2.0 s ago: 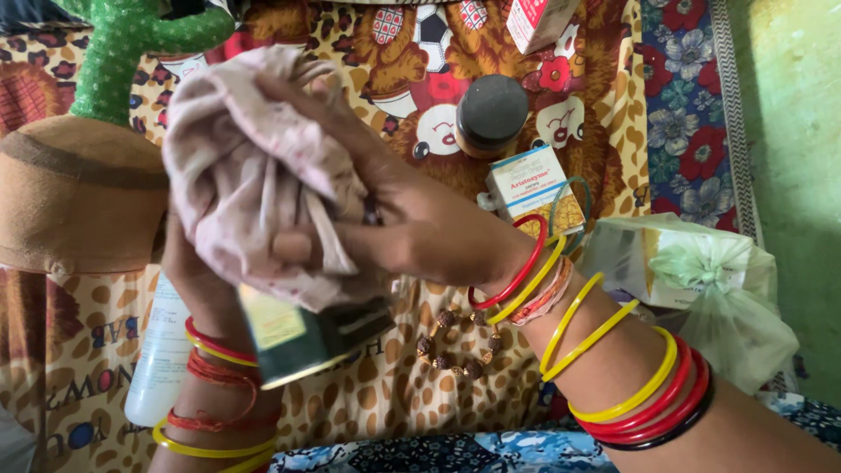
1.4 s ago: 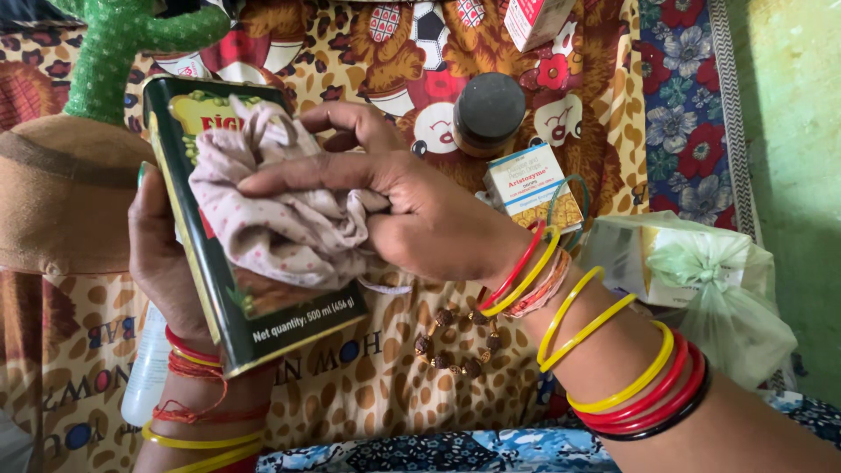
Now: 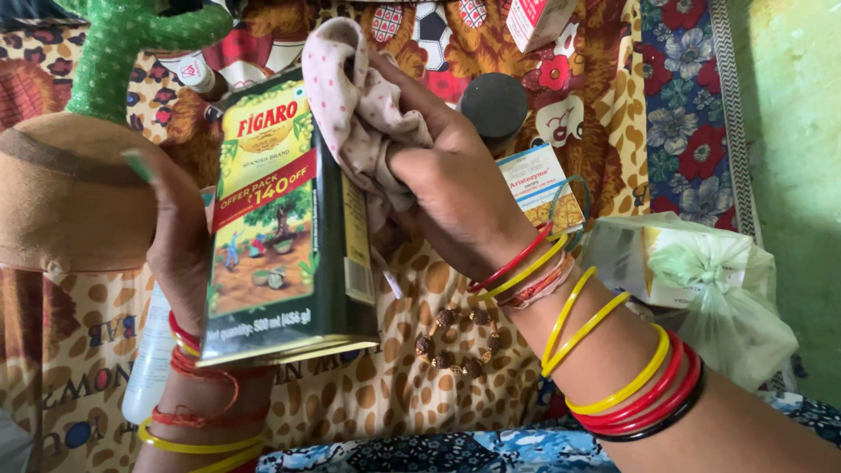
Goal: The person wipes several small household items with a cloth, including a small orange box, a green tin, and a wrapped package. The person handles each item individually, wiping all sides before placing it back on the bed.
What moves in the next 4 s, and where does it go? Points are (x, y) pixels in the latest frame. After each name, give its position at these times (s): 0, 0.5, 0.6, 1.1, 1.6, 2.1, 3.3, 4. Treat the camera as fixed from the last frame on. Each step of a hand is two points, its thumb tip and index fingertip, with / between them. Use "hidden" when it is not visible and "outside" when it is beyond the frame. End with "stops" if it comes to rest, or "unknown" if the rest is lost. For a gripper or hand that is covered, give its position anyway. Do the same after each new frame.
pink dotted cloth: (357, 112) (356, 117) (349, 123) (348, 197) (365, 237) (362, 206) (346, 192) (375, 193)
green Figaro olive oil tin: (286, 221) (289, 203) (272, 199) (210, 191) (163, 177) (151, 152) outside outside
left hand: (192, 184)/(253, 164) (205, 182)/(238, 170) (189, 181)/(217, 165) (111, 194)/(145, 158) (83, 192)/(115, 143) (128, 204)/outside outside outside
right hand: (381, 155)/(358, 60) (379, 157)/(335, 128) (367, 162)/(328, 140) (353, 200)/(345, 233) (351, 187)/(356, 248) (357, 163)/(328, 204) (375, 240)/(342, 159) (385, 243)/(355, 180)

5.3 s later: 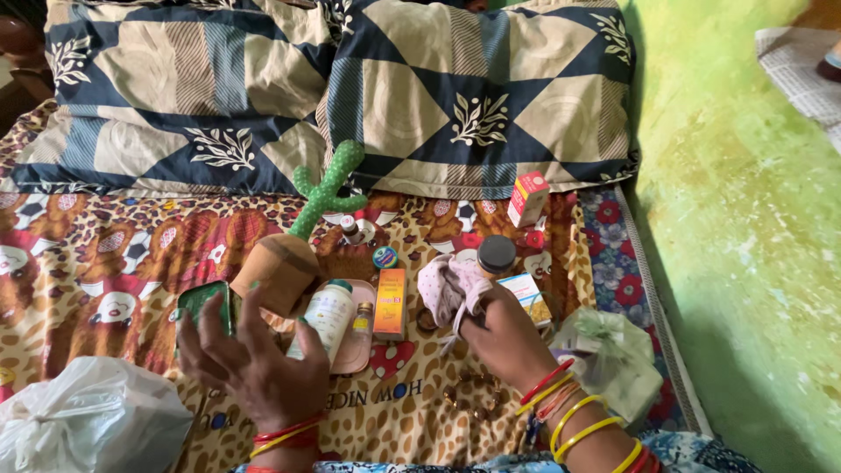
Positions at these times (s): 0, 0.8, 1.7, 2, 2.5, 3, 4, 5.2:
pink dotted cloth: (449, 289) (621, 241) (658, 250) (665, 255) (658, 264) (618, 266) (483, 261) (451, 299)
package tied in pale green plastic bag: (607, 357) (607, 357) (607, 357) (607, 357) (638, 375) (617, 366) (469, 342) (464, 334)
left hand: (296, 322)/(253, 292) (392, 337)/(381, 292) (529, 311)/(519, 265) (560, 315)/(544, 265) (590, 339)/(574, 313) (582, 346)/(563, 318) (434, 324)/(400, 296) (486, 354)/(431, 283)
right hand: (456, 313)/(450, 288) (604, 263)/(601, 237) (650, 265)/(641, 241) (656, 274)/(646, 250) (656, 288)/(642, 267) (624, 293)/(602, 284) (481, 279)/(468, 256) (480, 341)/(443, 289)

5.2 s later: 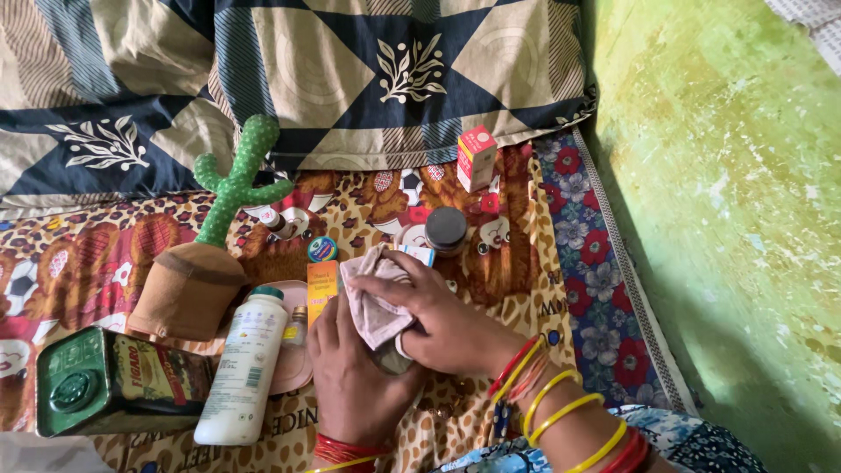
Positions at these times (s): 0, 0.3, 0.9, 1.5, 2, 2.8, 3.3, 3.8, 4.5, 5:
pink dotted cloth: (377, 296) (394, 294) (408, 257) (392, 274) (425, 288) (403, 272) (430, 286) (370, 283) (447, 277) (435, 284)
package tied in pale green plastic bag: (392, 339) (394, 341) (363, 324) (356, 322) (348, 307) (379, 315) (368, 302) (366, 305) (373, 300) (382, 311)
left hand: (424, 355)/(345, 284) (426, 361)/(349, 289) (385, 338)/(299, 272) (340, 325)/(277, 277) (318, 308)/(268, 276) (382, 310)/(316, 265) (352, 294)/(305, 266) (343, 288)/(305, 261) (337, 281)/(317, 263) (368, 301)/(337, 265)
right hand: (417, 338)/(366, 286) (420, 326)/(374, 286) (413, 292)/(395, 248) (418, 307)/(375, 260) (453, 315)/(414, 273) (426, 309)/(390, 260) (461, 312)/(419, 272) (384, 354)/(356, 281) (469, 291)/(439, 276) (464, 309)/(429, 259)

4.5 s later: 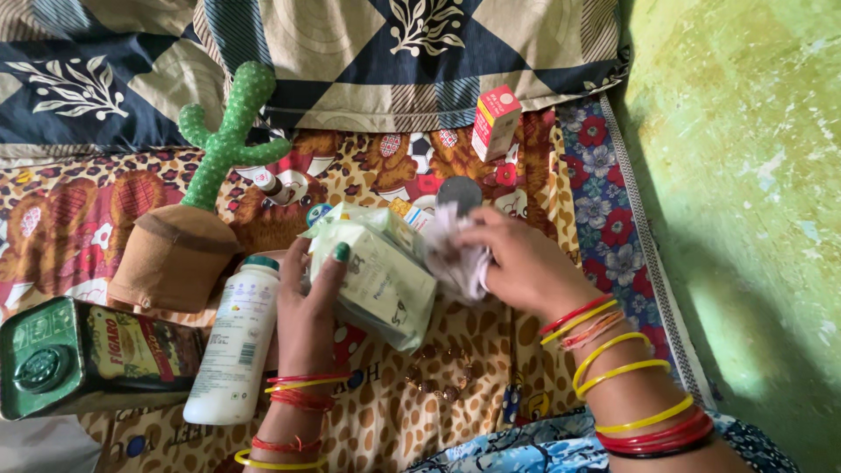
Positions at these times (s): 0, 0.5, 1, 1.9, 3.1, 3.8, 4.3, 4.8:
pink dotted cloth: (455, 252) (441, 259) (440, 240) (426, 263) (416, 270) (433, 245) (436, 269) (422, 241)
package tied in pale green plastic bag: (374, 276) (385, 288) (422, 307) (432, 323) (419, 333) (418, 326) (430, 324) (439, 327)
left hand: (335, 254)/(313, 233) (369, 277)/(334, 236) (427, 351)/(405, 253) (428, 340)/(393, 254) (408, 351)/(377, 280) (400, 332)/(360, 247) (458, 344)/(394, 239) (466, 370)/(382, 254)
right hand: (477, 267)/(446, 251) (472, 287)/(435, 231) (462, 258)/(432, 225) (457, 276)/(417, 253) (464, 282)/(414, 264) (465, 262)/(432, 229) (469, 277)/(435, 252) (459, 259)/(411, 224)

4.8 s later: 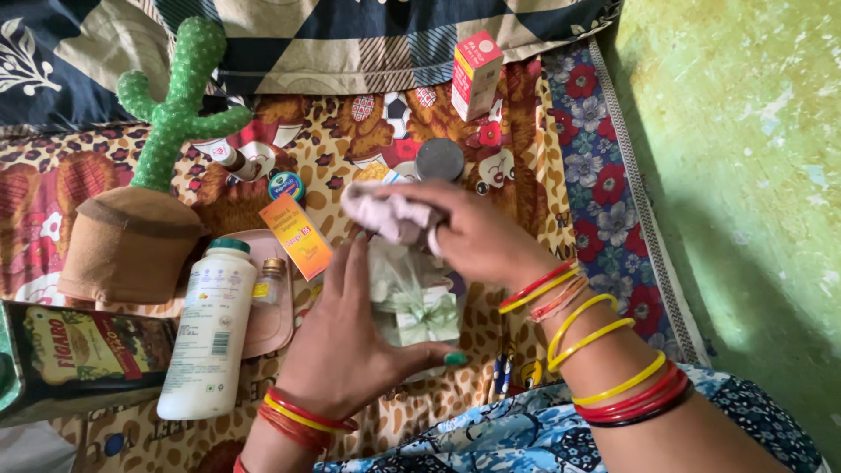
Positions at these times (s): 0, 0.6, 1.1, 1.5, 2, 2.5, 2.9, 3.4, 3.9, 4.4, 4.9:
pink dotted cloth: (390, 214) (426, 250) (405, 247) (406, 250) (378, 256) (423, 285) (384, 249) (411, 238) (389, 249) (397, 252) (414, 272)
package tied in pale green plastic bag: (414, 305) (388, 312) (406, 307) (340, 316) (349, 320) (343, 314) (365, 314) (373, 321) (380, 328) (391, 341) (390, 341)
left hand: (445, 348)/(348, 232) (393, 361)/(352, 234) (438, 328)/(352, 226) (312, 293)/(302, 234) (317, 291)/(315, 236) (314, 291)/(309, 237) (358, 293)/(319, 225) (376, 325)/(359, 238) (388, 342)/(344, 230) (381, 374)/(355, 241) (385, 368)/(373, 259)
right hand: (432, 231)/(377, 197) (463, 254)/(438, 241) (439, 262)/(402, 241) (443, 254)/(403, 236) (399, 272)/(369, 250) (459, 288)/(418, 278) (423, 277)/(384, 243) (433, 254)/(414, 224) (428, 279)/(400, 247) (426, 270)/(394, 244) (445, 280)/(426, 270)

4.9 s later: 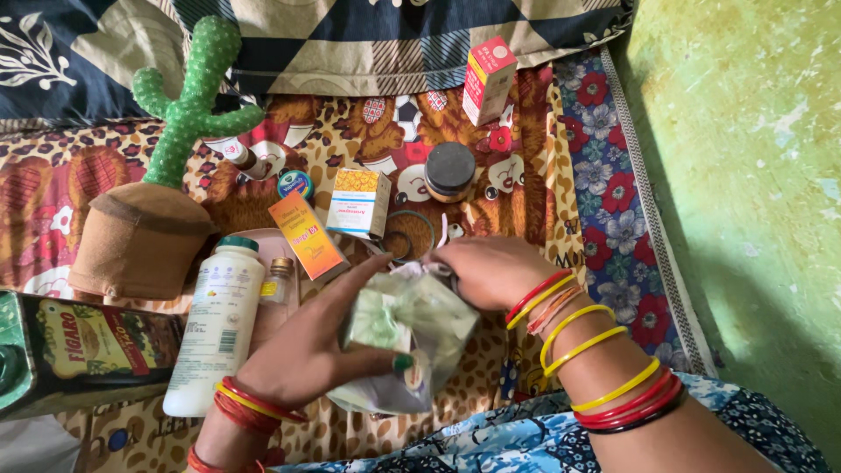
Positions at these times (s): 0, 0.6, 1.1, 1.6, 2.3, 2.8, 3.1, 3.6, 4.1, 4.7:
pink dotted cloth: (423, 271) (381, 200) (422, 236) (401, 220) (433, 211) (444, 248) (432, 183) (424, 215) (419, 190) (430, 217)
package tied in pale green plastic bag: (401, 339) (360, 269) (356, 254) (368, 262) (382, 268) stops
left hand: (395, 366)/(385, 256) (346, 243)/(304, 233) (328, 236)/(295, 258) (364, 255)/(325, 210) (388, 298)/(349, 218) (391, 301)/(354, 217) (394, 300)/(357, 219) (392, 300)/(355, 217) (396, 299)/(358, 218) (392, 305)/(346, 207)
right hand: (454, 280)/(435, 269) (427, 237)/(381, 202) (459, 265)/(417, 224) (430, 242)/(406, 212) (455, 230)/(432, 200) (467, 260)/(441, 222) (458, 205)/(436, 163) (445, 240)/(430, 190) (444, 208)/(425, 164) (438, 229)/(424, 204)

